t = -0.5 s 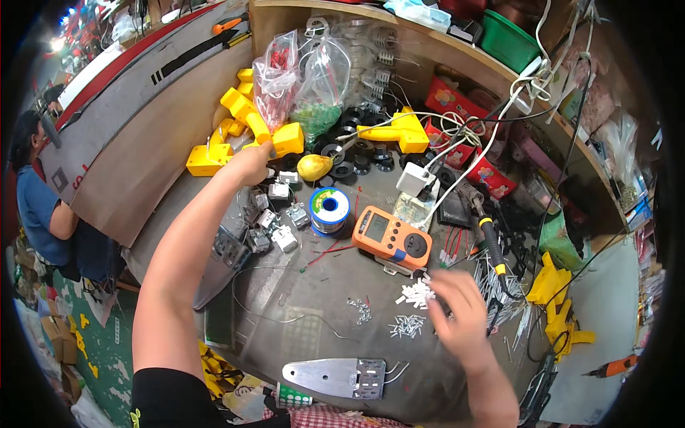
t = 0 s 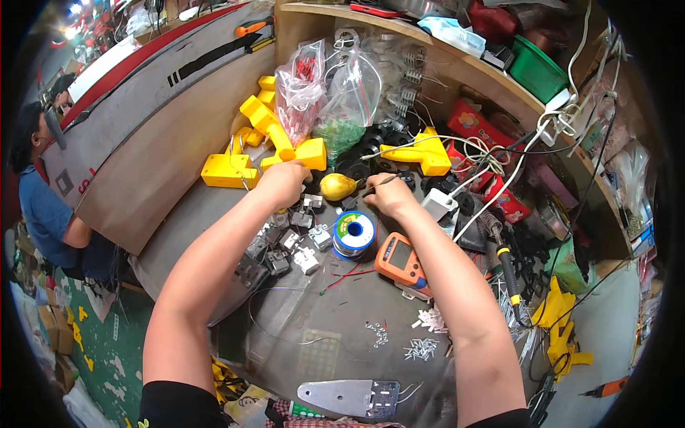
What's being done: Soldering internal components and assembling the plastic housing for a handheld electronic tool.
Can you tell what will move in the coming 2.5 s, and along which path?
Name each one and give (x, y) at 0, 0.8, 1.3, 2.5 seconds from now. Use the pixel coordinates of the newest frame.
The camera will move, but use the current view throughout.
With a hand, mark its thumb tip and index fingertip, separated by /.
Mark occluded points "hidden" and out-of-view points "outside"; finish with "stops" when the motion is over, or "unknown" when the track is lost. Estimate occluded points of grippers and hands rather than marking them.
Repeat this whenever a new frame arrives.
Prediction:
black rectangular plastic frame: hidden (492, 332) (441, 384) (404, 408)
left hand: (297, 187)/(305, 182) (435, 319)/(450, 305) (390, 400)/(404, 394) (379, 414)/(410, 393)
right hand: (369, 198)/(368, 187) (482, 336)/(502, 320) (439, 400)/(450, 384) (398, 415)/(443, 373)

